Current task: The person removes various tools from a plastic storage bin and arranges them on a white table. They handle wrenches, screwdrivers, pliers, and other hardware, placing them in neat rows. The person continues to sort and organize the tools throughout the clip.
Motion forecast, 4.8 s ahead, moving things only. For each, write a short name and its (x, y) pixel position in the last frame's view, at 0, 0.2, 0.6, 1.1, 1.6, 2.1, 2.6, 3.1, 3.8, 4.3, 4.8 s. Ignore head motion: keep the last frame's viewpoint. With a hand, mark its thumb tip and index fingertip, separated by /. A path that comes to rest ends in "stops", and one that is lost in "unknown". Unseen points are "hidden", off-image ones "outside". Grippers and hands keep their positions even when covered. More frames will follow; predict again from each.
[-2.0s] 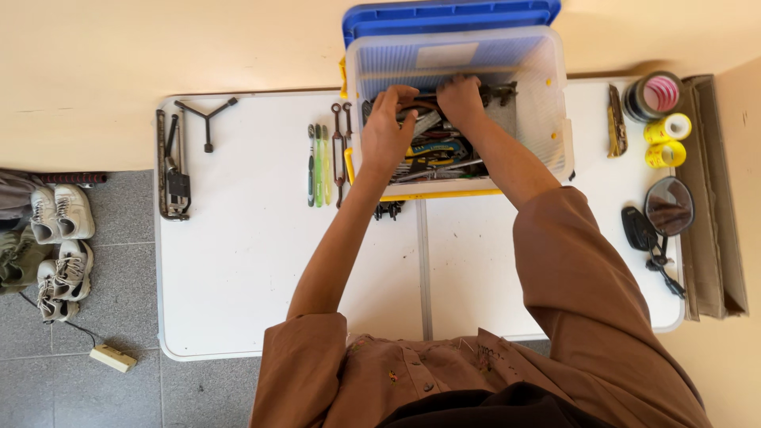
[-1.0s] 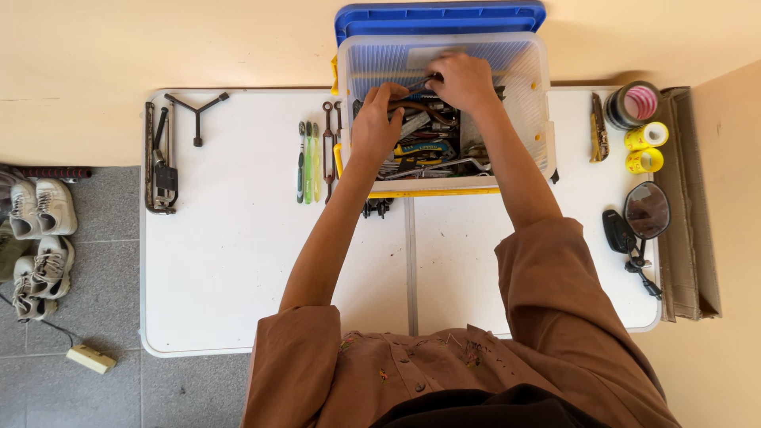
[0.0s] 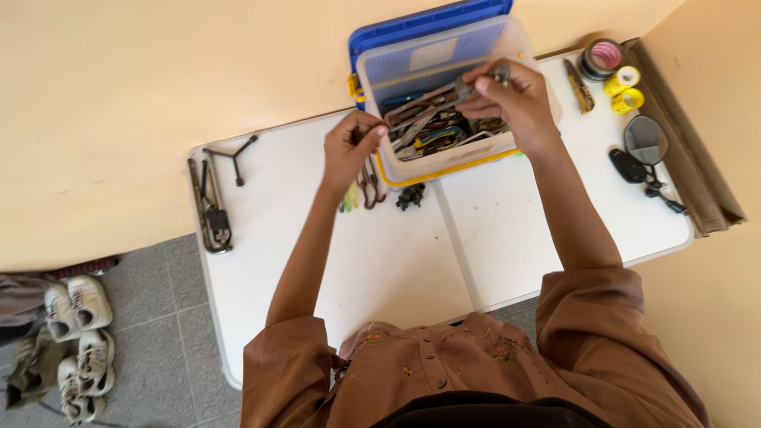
rusty metal turnbuckle: (428, 105) (375, 140) (348, 154) (378, 153) (323, 140) (337, 146) (367, 147) (370, 150) (363, 149) (328, 139) (328, 139)
left hand: (384, 127)/(382, 126) (338, 132)/(329, 127) (312, 113)/(330, 117) (339, 213)/(345, 201) (350, 199)/(346, 186) (359, 189)/(358, 180) (340, 200)/(339, 188) (310, 221)/(308, 211) (322, 224)/(319, 214) (336, 167)/(336, 158) (391, 80)/(390, 73)
right hand: (481, 80)/(473, 80) (440, 154)/(433, 145) (382, 217)/(378, 208) (401, 107)/(397, 102) (349, 190)/(351, 170) (366, 192)/(361, 193) (383, 186)/(376, 187) (384, 182)/(380, 183) (377, 186)/(379, 188) (373, 225)/(370, 227) (435, 107)/(431, 98)

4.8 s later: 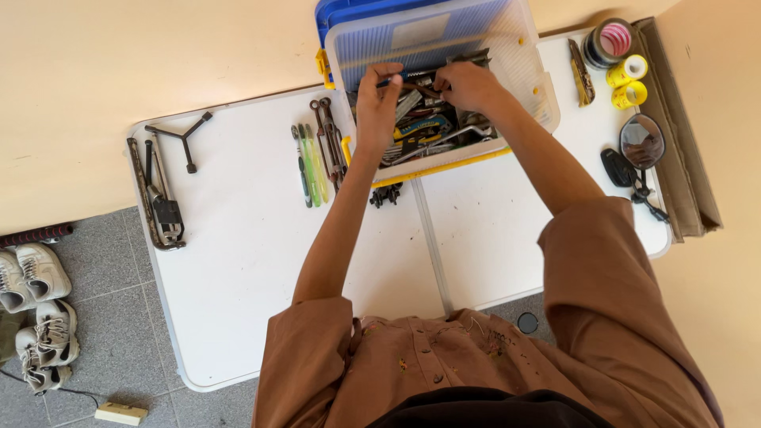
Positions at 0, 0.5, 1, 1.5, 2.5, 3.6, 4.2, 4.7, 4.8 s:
curved brown hose: (415, 87) (404, 82) (415, 58) (418, 44) (314, 40) (260, 186) (262, 184) (263, 176) (265, 176)
flat grey metal bar: (408, 105) (408, 105) (408, 105) (399, 108) (387, 113) (443, 186) (447, 222) (423, 227) (416, 232)
left hand: (400, 76)/(399, 67) (390, 78)/(383, 67) (395, 89)/(393, 75) (400, 85)/(408, 83) (342, 73)/(331, 54) (254, 164)/(254, 165) (264, 172)/(256, 164) (278, 188)/(264, 170) (277, 188)/(264, 170)
right hand: (442, 98)/(437, 87) (436, 103)/(433, 95) (429, 62)/(429, 54) (417, 37)/(416, 37) (407, 108)/(404, 99) (453, 159)/(454, 152) (457, 203)/(459, 196) (431, 208)/(433, 202) (424, 213)/(427, 208)

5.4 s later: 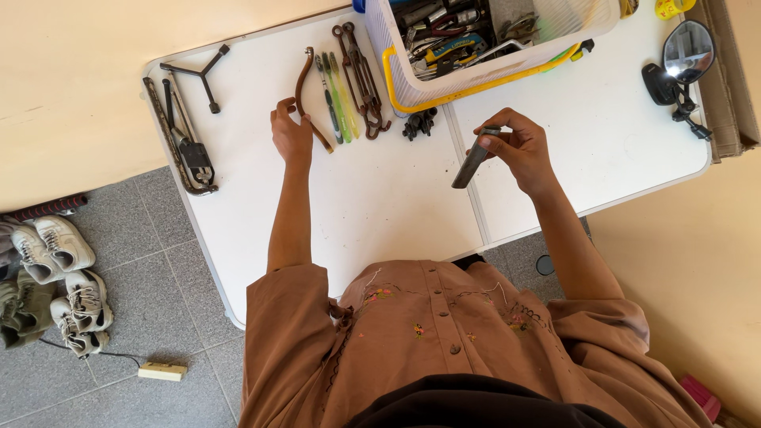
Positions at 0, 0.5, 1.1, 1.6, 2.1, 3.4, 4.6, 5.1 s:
flat grey metal bar: (473, 160) (463, 168) (476, 128) (477, 106) (465, 108) (473, 108) stops
left hand: (305, 118)/(293, 103) (304, 117)/(294, 105) (325, 137)/(318, 127) (344, 167)/(341, 161) (356, 176)/(353, 172) outside outside outside
right hand: (482, 138)/(484, 132) (471, 144)/(472, 139) (505, 118)/(501, 118) (506, 99)/(500, 101) (487, 100)/(490, 101) (463, 1)/outside (437, 85)/(436, 65) (442, 76)/(435, 62)

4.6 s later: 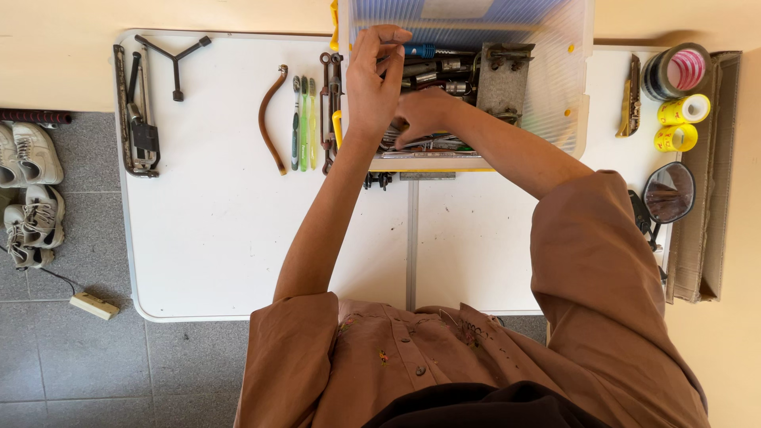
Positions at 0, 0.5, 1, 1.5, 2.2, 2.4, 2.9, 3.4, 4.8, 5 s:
hex key set in black holder: hidden (403, 121) (415, 84) (449, 63) (447, 62) (453, 60) (432, 140) (224, 230) (203, 164) (200, 162)
silver offset ring wrench: hidden hidden (464, 111) (478, 103) (468, 99) (462, 90) (469, 139) (300, 214) (353, 254) (357, 256)
left hand: (397, 49)/(402, 38) (394, 52)/(401, 40) (398, 52)/(395, 30) (440, 96)/(432, 71) (441, 92)/(431, 71) (440, 82)/(433, 65) (431, 127)/(429, 95) (269, 195)/(265, 170) (211, 175)/(208, 181) (234, 183)/(226, 174)
right hand: (404, 150)/(411, 130) (413, 142)/(413, 126) (430, 108)/(428, 91) (451, 65)/(440, 48) (446, 57)/(435, 42) (453, 53)/(447, 38) (466, 101)/(459, 97) (270, 193)/(273, 183) (336, 253)/(323, 235) (340, 252)/(326, 236)

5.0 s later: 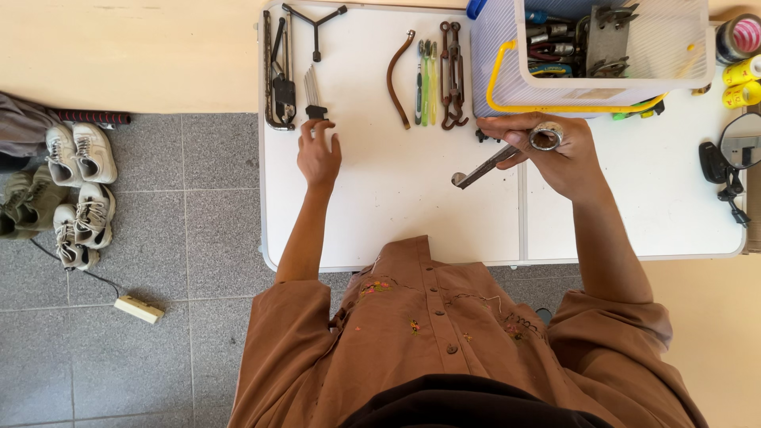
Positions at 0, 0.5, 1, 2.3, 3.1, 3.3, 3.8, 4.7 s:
hex key set in black holder: (315, 105) (313, 102) (312, 100) (321, 90) stops
silver offset ring wrench: (502, 157) (507, 167) (507, 165) (405, 126) (395, 90) (383, 77) (372, 68) (376, 67)
left hand: (332, 134)/(326, 125) (325, 132)/(322, 116) (331, 131)/(321, 113) (390, 109)/(401, 95) (398, 101)/(390, 88) (384, 90)/(379, 82) (366, 79)/(361, 70) (369, 91)/(355, 67)
right hand: (511, 131)/(497, 118) (511, 145)/(496, 135) (503, 148)/(490, 136) (412, 196)/(404, 172) (395, 153)/(401, 147) (413, 171)/(414, 162) (463, 189)/(459, 184) (471, 189)/(464, 184)

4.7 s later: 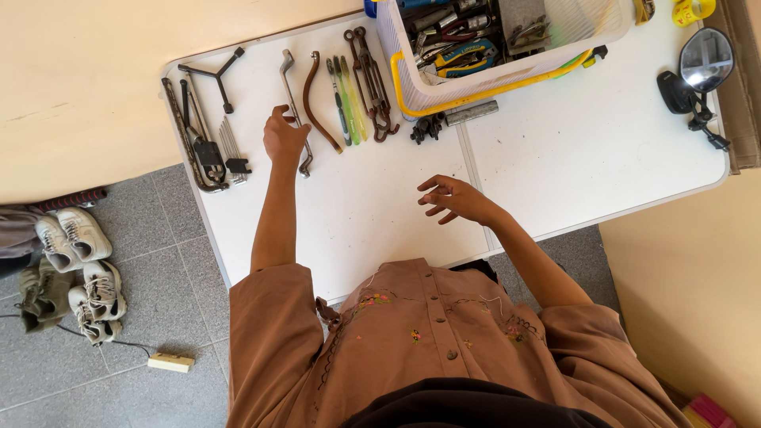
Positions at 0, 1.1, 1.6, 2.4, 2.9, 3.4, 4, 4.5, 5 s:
silver offset ring wrench: (295, 112) (314, 93) stops
metal plate with U-bolt clamps: (523, 21) (523, 21) (504, 4) outside outside outside (688, 111) (653, 83) (633, 114)
left hand: (308, 128)/(286, 109) (321, 90)/(308, 75) outside outside (426, 2)/outside (429, 7)/outside (416, 16)/(414, 7) (409, 13)/(405, 3) (402, 10)/(395, 2)
right hand: (427, 196)/(422, 191) (524, 123)/(506, 115) (508, 38)/(499, 18) (492, 10)/(495, 8) outside outside (706, 138)/(702, 109) (652, 119)/(664, 94) (621, 163)/(634, 143)

